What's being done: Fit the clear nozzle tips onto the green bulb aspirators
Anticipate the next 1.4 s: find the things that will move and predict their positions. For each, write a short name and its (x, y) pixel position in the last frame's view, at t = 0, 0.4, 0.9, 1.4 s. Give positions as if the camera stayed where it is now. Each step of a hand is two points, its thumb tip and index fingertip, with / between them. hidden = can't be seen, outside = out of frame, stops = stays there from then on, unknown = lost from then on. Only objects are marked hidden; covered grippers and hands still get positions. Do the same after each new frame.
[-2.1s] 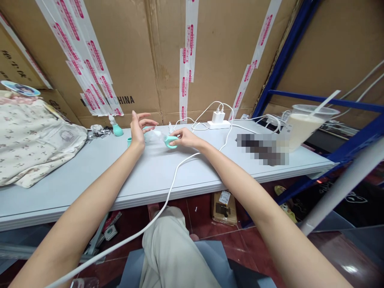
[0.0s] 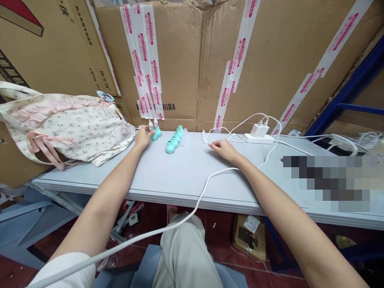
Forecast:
left hand: (154, 131)/(150, 128) (156, 134)/(152, 133) (159, 140)/(154, 134) (180, 111)/(179, 107)

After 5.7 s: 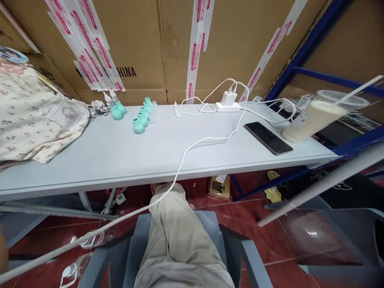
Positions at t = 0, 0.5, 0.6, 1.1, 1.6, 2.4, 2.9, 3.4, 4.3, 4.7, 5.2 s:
clear pointed nozzle tip: (178, 113) (178, 113) (178, 113) (178, 113) (177, 113) (177, 112) (176, 109) (150, 108) (124, 94) (175, 107) (173, 118)
clear plastic nozzle collar: hidden hidden hidden hidden hidden hidden hidden hidden (158, 107) (179, 112) (176, 118)

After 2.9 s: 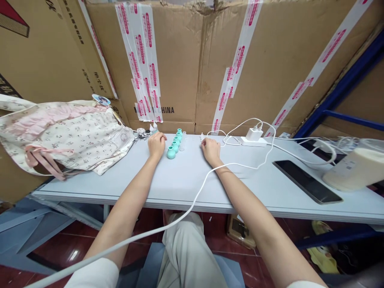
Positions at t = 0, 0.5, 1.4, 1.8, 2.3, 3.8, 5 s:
clear pointed nozzle tip: (203, 139) (183, 138) (166, 127) (203, 139) (200, 147) (205, 144) (206, 144)
clear plastic nozzle collar: hidden hidden (188, 136) (207, 144) (204, 148) stops
left hand: (161, 138)/(165, 141) (185, 137)/(185, 135) (170, 128)/(166, 123) (206, 148)/(205, 144) (202, 151)/(201, 147) (206, 147)/(207, 145) (204, 145)/(208, 143)
right hand: (203, 144)/(202, 144) (188, 139)/(188, 139) (194, 136)/(190, 136) (205, 142)/(207, 142) (201, 144)/(204, 149) (208, 146)/(209, 142) (208, 143)/(202, 142)

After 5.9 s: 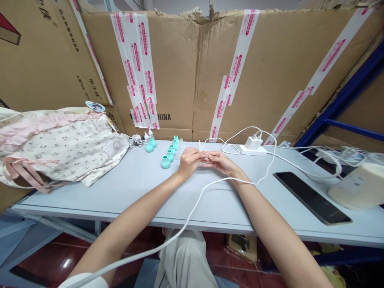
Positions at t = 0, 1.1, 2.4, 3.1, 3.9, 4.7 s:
clear pointed nozzle tip: (203, 158) (191, 155) hidden (180, 141) (172, 136) (199, 158)
clear plastic nozzle collar: (204, 161) (211, 156) hidden hidden (185, 147) (201, 161)
left hand: (205, 157)/(206, 157) (193, 156)/(195, 156) (152, 146)/(154, 139) (181, 141)/(182, 135) (174, 139)/(174, 135) (202, 163)/(200, 159)
right hand: (208, 157)/(201, 155) (212, 158)/(211, 155) (197, 155)/(197, 150) (182, 137)/(183, 138) (184, 149)/(185, 150) (203, 159)/(201, 157)

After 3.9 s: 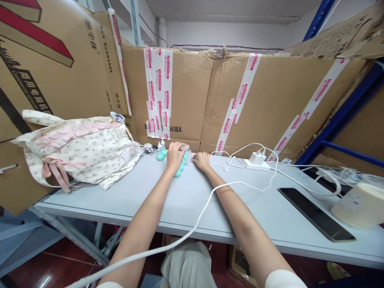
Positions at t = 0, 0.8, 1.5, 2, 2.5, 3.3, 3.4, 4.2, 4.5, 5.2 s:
clear pointed nozzle tip: (185, 147) (208, 169) (208, 174) (209, 174) (212, 171) (207, 173) stops
clear plastic nozzle collar: (193, 158) (210, 172) (210, 177) (211, 177) (212, 174) (207, 176) (208, 177) (208, 174) stops
left hand: (187, 149)/(187, 146) (211, 174)/(209, 170) (208, 181)/(215, 173) (213, 176)/(212, 174) (212, 172)/(211, 170) (209, 173)/(210, 173) (210, 174)/(210, 174) (208, 171)/(210, 172) stops
right hand: (193, 160)/(193, 161) (212, 170)/(210, 168) (210, 174)/(211, 173) (209, 177)/(209, 172) (211, 172)/(209, 171) (210, 174)/(207, 173) (209, 175)/(206, 174) (208, 170)/(207, 170) stops

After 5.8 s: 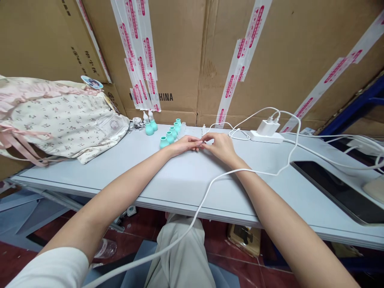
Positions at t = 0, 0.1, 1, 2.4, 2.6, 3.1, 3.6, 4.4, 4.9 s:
clear pointed nozzle tip: (202, 142) (201, 142) (202, 140) (203, 130) (203, 130) (203, 131) (203, 136) (204, 144) (213, 137)
clear plastic nozzle collar: hidden hidden hidden (203, 135) (203, 136) (203, 137) (203, 140) (205, 148) (215, 141)
left hand: (203, 143)/(204, 146) (203, 144)/(205, 145) (203, 139)/(205, 140) (200, 130)/(201, 129) (203, 134)/(205, 134) (206, 139)/(203, 134) (204, 140)/(200, 139) (207, 149)/(205, 143) (186, 130)/(175, 116)
right hand: (202, 143)/(201, 142) (201, 143)/(201, 142) (203, 140)/(202, 138) (209, 136)/(208, 132) (206, 135)/(205, 130) (205, 134)/(206, 132) (205, 138)/(206, 137) (203, 146)/(207, 146) (214, 128)/(213, 132)

